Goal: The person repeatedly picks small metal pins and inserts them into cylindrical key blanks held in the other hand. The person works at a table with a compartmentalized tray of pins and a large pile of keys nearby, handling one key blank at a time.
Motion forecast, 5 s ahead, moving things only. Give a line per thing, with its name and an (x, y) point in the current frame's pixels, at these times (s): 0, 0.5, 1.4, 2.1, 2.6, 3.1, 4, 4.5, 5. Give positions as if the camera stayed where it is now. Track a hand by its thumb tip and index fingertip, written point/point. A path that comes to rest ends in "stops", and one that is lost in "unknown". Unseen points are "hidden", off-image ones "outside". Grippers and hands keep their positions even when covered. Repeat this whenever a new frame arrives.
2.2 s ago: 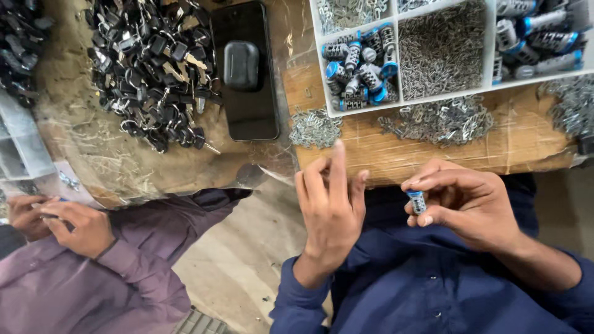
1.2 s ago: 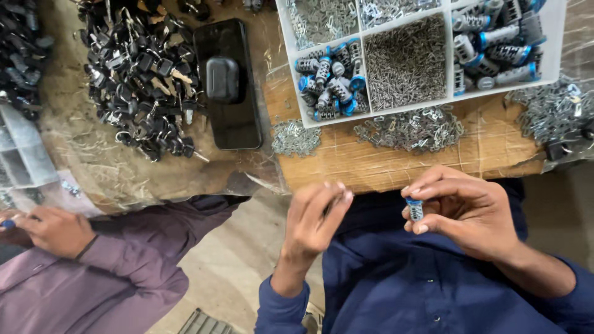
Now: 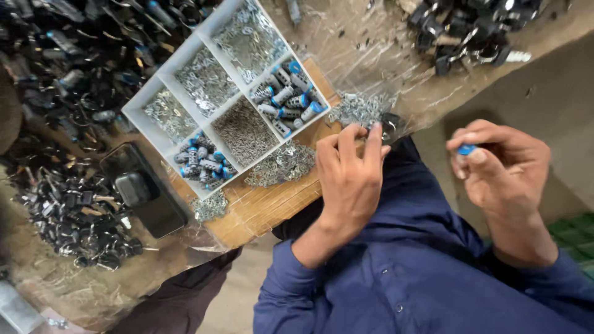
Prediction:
grey lock cylinder with blue cap: (465, 153) (338, 199) hidden hidden hidden hidden hidden hidden hidden
black-headed keys on a ring: (391, 126) (317, 207) hidden hidden hidden hidden hidden hidden hidden
left hand: (385, 150)/(377, 130) (315, 212)/(296, 210) (268, 143)/(260, 144) (256, 144)/(250, 136) (259, 134)/(253, 131) (259, 128)/(256, 124) (262, 136)/(254, 133) (260, 134)/(253, 123) (248, 155)/(230, 142)
right hand: (471, 153)/(462, 143) (347, 198)/(337, 192) (309, 110)/(286, 93) (281, 107)/(265, 97) (285, 124)/(267, 101) (277, 125)/(258, 100) (286, 128)/(272, 108) (284, 126)/(268, 102) (280, 131)/(266, 103)

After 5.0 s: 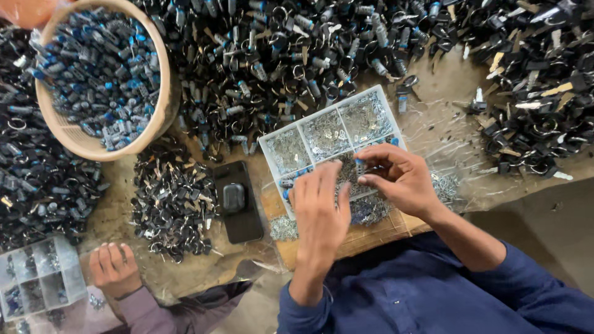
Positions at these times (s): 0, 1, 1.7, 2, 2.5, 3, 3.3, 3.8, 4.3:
grey lock cylinder with blue cap: (360, 168) (358, 170) (360, 176) (361, 178) (367, 170) (360, 178) (357, 181) stops
left hand: (349, 185)/(343, 171) outside outside (401, 310)/(408, 304) (348, 184)/(345, 182) (351, 182)/(348, 178) (353, 184)/(348, 179) (351, 185)/(348, 181) (350, 189)/(346, 184)
right hand: (363, 181)/(360, 158) (359, 182)/(354, 163) (361, 188)/(359, 168) (362, 186)/(359, 166) (370, 183)/(367, 159) (365, 187)/(363, 170) (364, 189)/(361, 174) (363, 189)/(359, 177) (360, 188)/(354, 180)

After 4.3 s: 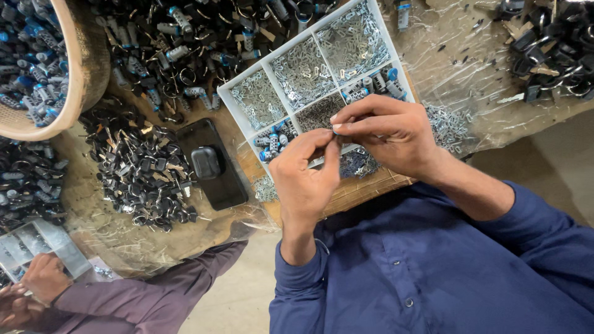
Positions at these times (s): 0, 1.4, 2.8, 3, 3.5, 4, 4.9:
grey lock cylinder with blue cap: (338, 133) (344, 123) (344, 118) (344, 119) (341, 126) (345, 117) (343, 122)
left hand: (334, 139)/(328, 134) (332, 134)/(321, 129) (329, 129)/(322, 121) (334, 128)/(322, 121) (333, 132)/(320, 135) (331, 129)/(321, 125) (335, 133)/(325, 128)
right hand: (346, 135)/(337, 127) (352, 130)/(345, 111) (350, 126)/(348, 108) (349, 127)/(348, 109) (346, 133)/(343, 117) (351, 126)/(347, 107) (349, 130)/(347, 117)

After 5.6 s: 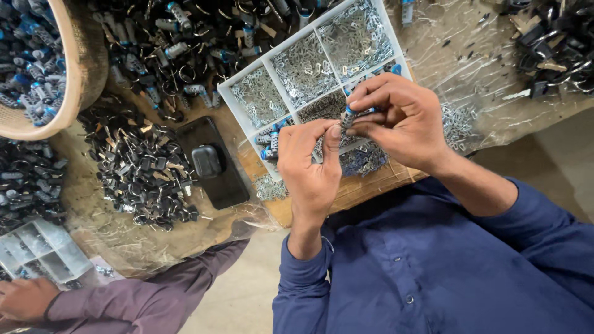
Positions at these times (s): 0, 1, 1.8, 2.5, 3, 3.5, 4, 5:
grey lock cylinder with blue cap: (348, 119) (467, 113) (494, 158) (527, 142) (489, 144) (451, 205) (416, 205) (400, 192)
black-headed keys on a ring: hidden hidden outside (506, 165) (472, 141) stops
left hand: (337, 127)/(334, 125) (397, 130)/(396, 110) (515, 0)/outside (482, 171)/(489, 161) (386, 205)/(389, 194) (382, 200)/(386, 186) (376, 190)/(372, 171) (353, 187)/(352, 179)
right hand: (356, 121)/(357, 106) (467, 132)/(474, 94) (486, 176)/(500, 150) (515, 155)/(542, 129) (482, 161)/(500, 137) (451, 214)/(459, 189) (419, 215)/(417, 195) (406, 207)/(401, 187)

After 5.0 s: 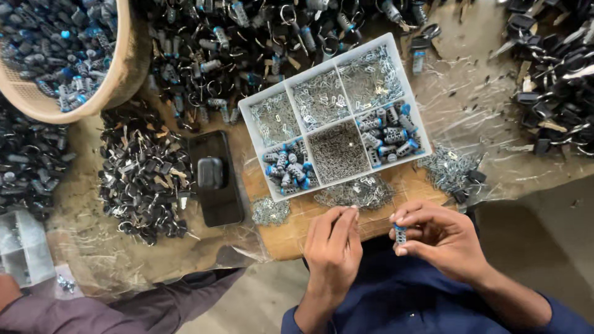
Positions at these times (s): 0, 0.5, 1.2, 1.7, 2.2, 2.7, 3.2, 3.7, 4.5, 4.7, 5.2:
grey lock cylinder with blue cap: (400, 234) (397, 236) (390, 242) (391, 260) (405, 253) (394, 244) (434, 247) (444, 256) (386, 255) (381, 254) (399, 260)
left hand: (355, 219)/(354, 210) (351, 240)/(347, 235) (382, 242)/(385, 239) (380, 259)/(370, 244) (364, 242)/(366, 232) (387, 241)/(389, 233) (413, 227)/(412, 201) (410, 223)/(410, 203) (377, 251)/(377, 244) (369, 261)/(373, 252) (365, 238)/(361, 226)
right hand: (405, 251)/(401, 228) (399, 253)/(396, 227) (396, 253)/(388, 231) (399, 277)/(390, 251) (409, 264)/(403, 241) (399, 256)/(395, 235) (433, 266)/(430, 239) (447, 269)/(446, 244) (389, 270)/(385, 245) (384, 268)/(379, 245) (402, 270)/(395, 245)

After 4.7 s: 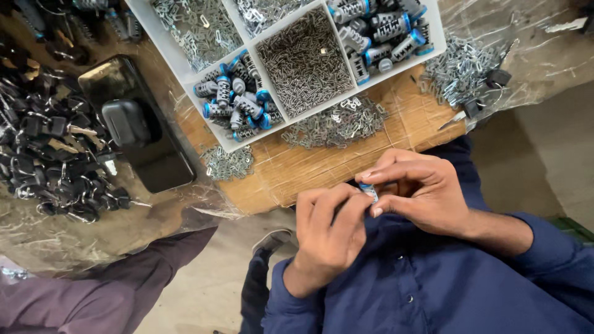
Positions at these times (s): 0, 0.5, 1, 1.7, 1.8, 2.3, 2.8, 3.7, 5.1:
grey lock cylinder with blue cap: (369, 192) (392, 197) (391, 187) (374, 193) (375, 192) (378, 191) (385, 199) (398, 190) (394, 191)
left hand: (357, 206)/(361, 200) (349, 179)/(341, 166) (335, 184)/(335, 170) (325, 201)/(325, 199) (309, 195)/(306, 193) (368, 210)/(375, 201) (322, 191)/(323, 181) (390, 207)/(399, 199) (394, 198)/(398, 192)
right hand: (374, 207)/(366, 183) (396, 208)/(387, 181) (395, 201)/(386, 174) (382, 207)/(372, 183) (381, 207)/(372, 183) (385, 210)/(378, 188) (389, 208)/(381, 186) (405, 207)/(399, 184) (401, 204)/(394, 178)

